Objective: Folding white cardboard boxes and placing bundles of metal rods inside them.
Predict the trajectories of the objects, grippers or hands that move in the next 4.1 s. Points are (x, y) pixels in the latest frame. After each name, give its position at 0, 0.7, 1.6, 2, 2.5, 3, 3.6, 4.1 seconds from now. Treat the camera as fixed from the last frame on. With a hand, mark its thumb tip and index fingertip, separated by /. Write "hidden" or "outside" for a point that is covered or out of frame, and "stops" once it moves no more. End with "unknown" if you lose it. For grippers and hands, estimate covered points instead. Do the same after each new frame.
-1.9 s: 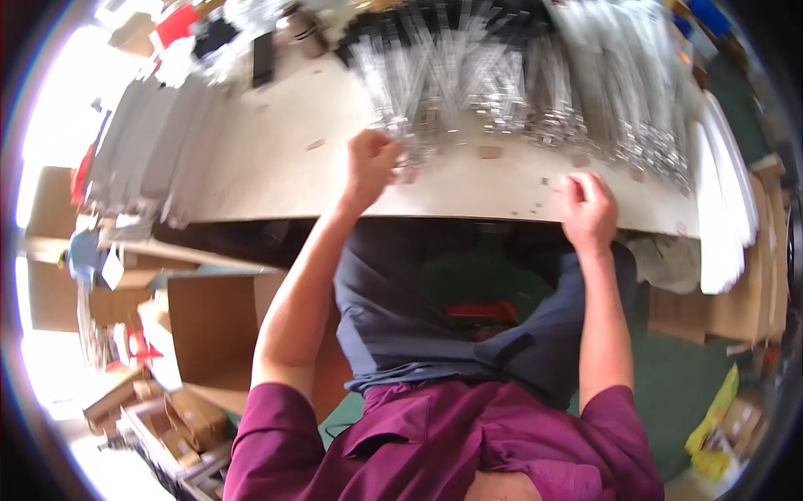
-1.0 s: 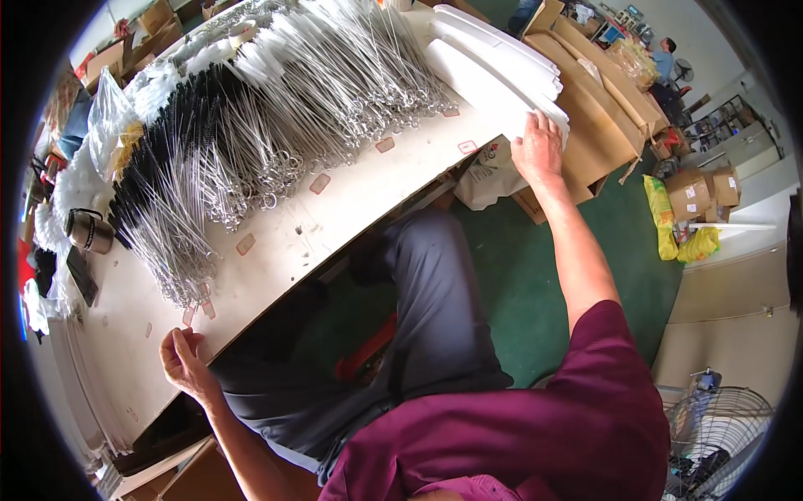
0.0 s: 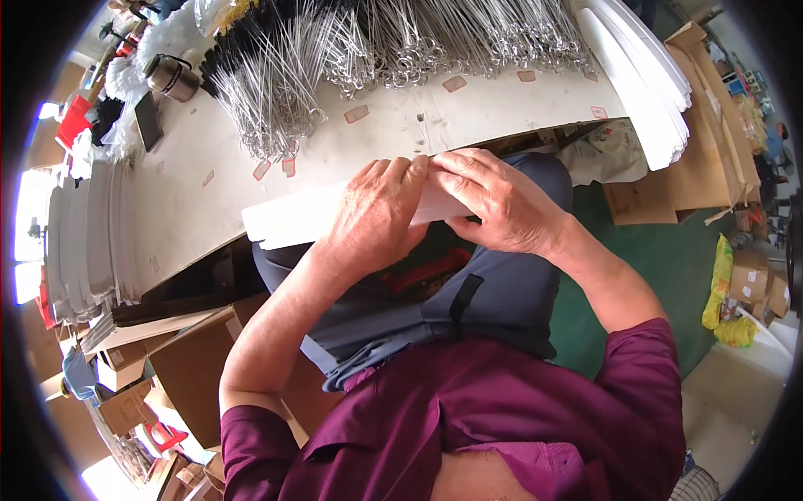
long white cardboard box: (364, 208) (353, 212) (351, 230) (358, 236) (386, 210) (389, 151) stops
left hand: (416, 217)/(424, 159) (390, 212)/(395, 162) (400, 228)/(401, 179) (413, 231)/(414, 187) (401, 229)/(392, 178) (390, 175)/(377, 129) (414, 178)/(388, 132) (357, 201)/(317, 157)
right hand: (456, 214)/(439, 175) (450, 195)/(460, 168) (462, 195)/(466, 172) (434, 225)/(420, 177) (432, 220)/(413, 166) (432, 160)/(414, 115) (429, 175)/(416, 123) (467, 154)/(471, 102)

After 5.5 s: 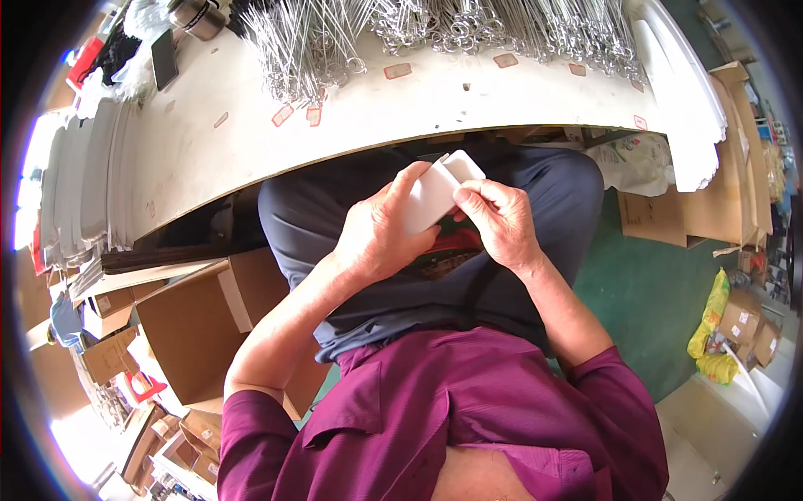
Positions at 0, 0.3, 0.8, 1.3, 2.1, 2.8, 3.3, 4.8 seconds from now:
long white cardboard box: (380, 242) (378, 262) (383, 260) (364, 299) (343, 273) (351, 259) (352, 255) (185, 194)
left hand: (432, 229)/(425, 166) (440, 232)/(438, 172) (447, 221)/(432, 192) (445, 219)/(417, 177) (439, 225)/(415, 200) (437, 230)/(426, 186) (429, 220)/(415, 181) (236, 105)/(215, 103)
right hand: (458, 192)/(451, 195) (442, 212)/(440, 221) (447, 208)/(451, 180) (436, 201)/(433, 182) (442, 191)/(445, 197) (458, 184)/(457, 199) (433, 209)/(441, 172) (449, 96)/(453, 96)

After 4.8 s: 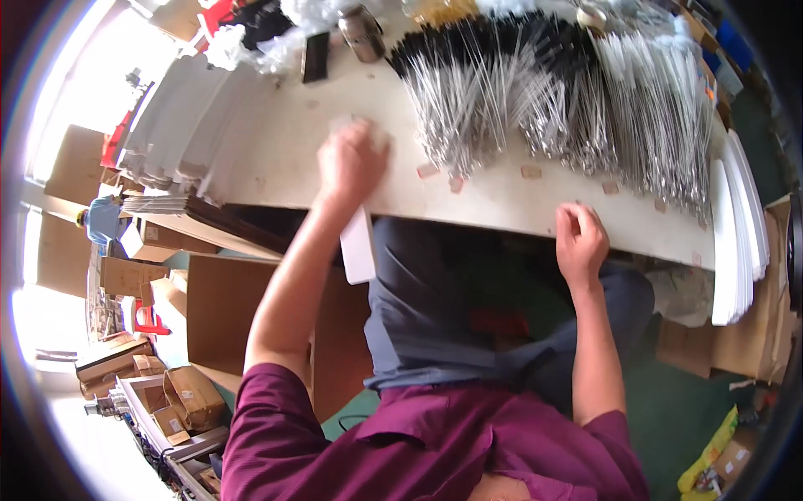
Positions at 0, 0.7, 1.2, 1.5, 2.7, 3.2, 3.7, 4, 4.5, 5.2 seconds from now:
bundle of black-tipped metal brush rods: hidden (468, 104) (484, 92) (471, 93) (371, 73) (412, 45) (566, 141) (594, 161) (606, 195) (606, 209)
left hand: (394, 143)/(373, 130) (466, 162)/(463, 167) (462, 145)/(454, 151) (458, 139)/(450, 136) (261, 57)/(275, 53) (288, 99)/(292, 111) (469, 197)/(466, 203) (479, 198)/(482, 208) (499, 216)/(496, 224) (497, 221)/(516, 223)
right hand: (564, 210)/(566, 211) (562, 218)/(565, 216) (558, 215)/(560, 216) (527, 192)/(528, 188) (459, 138)/(463, 114) (423, 165)/(406, 137) (557, 125)/(528, 117) (594, 154)/(569, 134) (603, 187)/(587, 182) (601, 201)/(584, 198)

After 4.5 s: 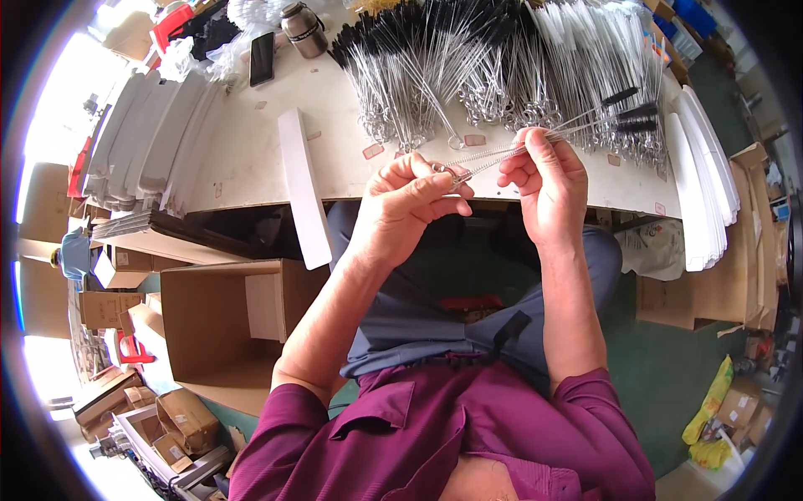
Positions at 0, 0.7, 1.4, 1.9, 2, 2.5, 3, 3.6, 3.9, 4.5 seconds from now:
bundle of black-tipped metal brush rods: (543, 140) (547, 156) (579, 167) (587, 174) (586, 173) (590, 184) (621, 181) (623, 186) (622, 183) (618, 182)
left hand: (434, 176)/(433, 184) (434, 182)/(455, 182) (502, 235)/(499, 241) (508, 228)/(512, 236) (507, 230)/(510, 240) (512, 234)/(510, 250) (493, 167)/(491, 172) (563, 146)/(558, 141) (554, 144)/(551, 139) (550, 143)/(552, 137)
right hand: (540, 135)/(523, 132) (542, 149)/(524, 149) (596, 154)/(573, 147) (604, 157)/(582, 145) (603, 157)/(580, 146) (612, 165)/(589, 155) (632, 167)/(614, 161) (628, 174)/(614, 171) stops

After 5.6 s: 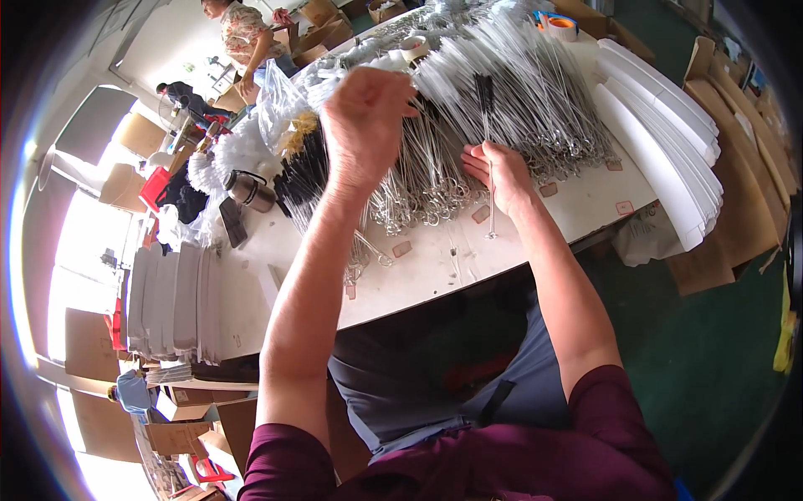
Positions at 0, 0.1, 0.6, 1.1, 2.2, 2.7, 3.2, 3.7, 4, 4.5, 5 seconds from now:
long white cardboard box: (279, 313) (279, 313) (279, 313) (279, 313) (279, 313) (294, 326) (286, 335) (277, 331) (281, 333) (332, 332) (360, 381)
bundle of black-tipped metal brush rods: (489, 157) (489, 156) (486, 146) (437, 253) (453, 287) (441, 322) (435, 341) (415, 371) (401, 362) hidden hidden
bundle of white-tipped metal brush rods: (433, 115) (423, 104) (390, 176) (434, 268) (444, 296) (430, 332) (421, 352) (398, 380) (387, 371) hidden hidden
left hand: (402, 81)/(405, 82) (364, 60)/(370, 59) (225, 86)/(261, 76) (355, 189)/(357, 193) (371, 296)/(364, 289) (308, 324)/(285, 324) (285, 329)/(296, 311) (284, 317)/(286, 297) (291, 318)/(302, 300) (372, 332)/(393, 324) (417, 381)/(409, 359)
right hand: (485, 141)/(471, 151) (485, 140)/(472, 150) (479, 132)/(466, 151) (443, 249)/(428, 272) (455, 294)/(455, 311) (441, 325)/(446, 342) (439, 347)/(450, 366) (424, 377)/(445, 391) (422, 370)/(444, 384) (407, 370)/(426, 344) (425, 391)/(435, 357)

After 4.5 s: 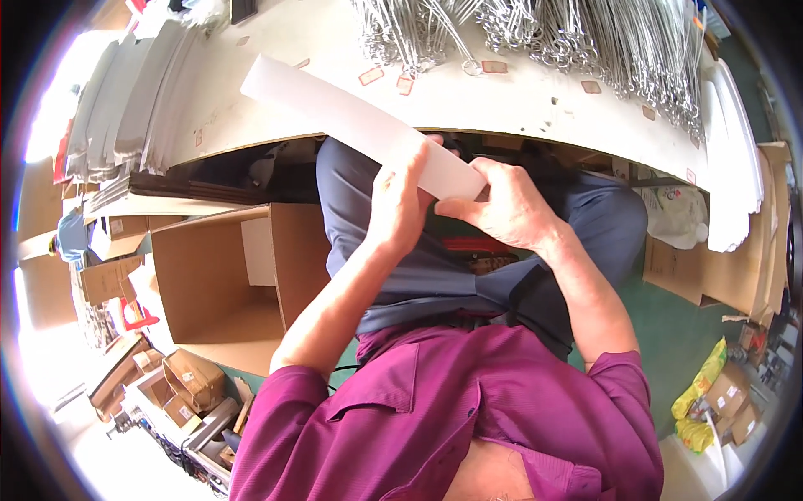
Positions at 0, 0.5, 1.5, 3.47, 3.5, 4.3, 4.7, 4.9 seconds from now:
long white cardboard box: (364, 128) (379, 209) (404, 236) (420, 257) (419, 257) (428, 261) (432, 258) (429, 250)
left hand: (418, 146)/(437, 148) (441, 231)/(448, 198) (466, 234)/(445, 190) (474, 235)/(477, 189) (473, 235)/(476, 192) (482, 249)/(470, 202) (479, 244)/(467, 204) (486, 245)/(468, 205)
right hand: (443, 211)/(467, 187) (462, 246)/(478, 207) (515, 190)/(511, 185) (501, 213)/(493, 206) (500, 212)/(492, 209) (482, 216)/(477, 204) (488, 208)/(488, 217) (489, 208)/(488, 216)

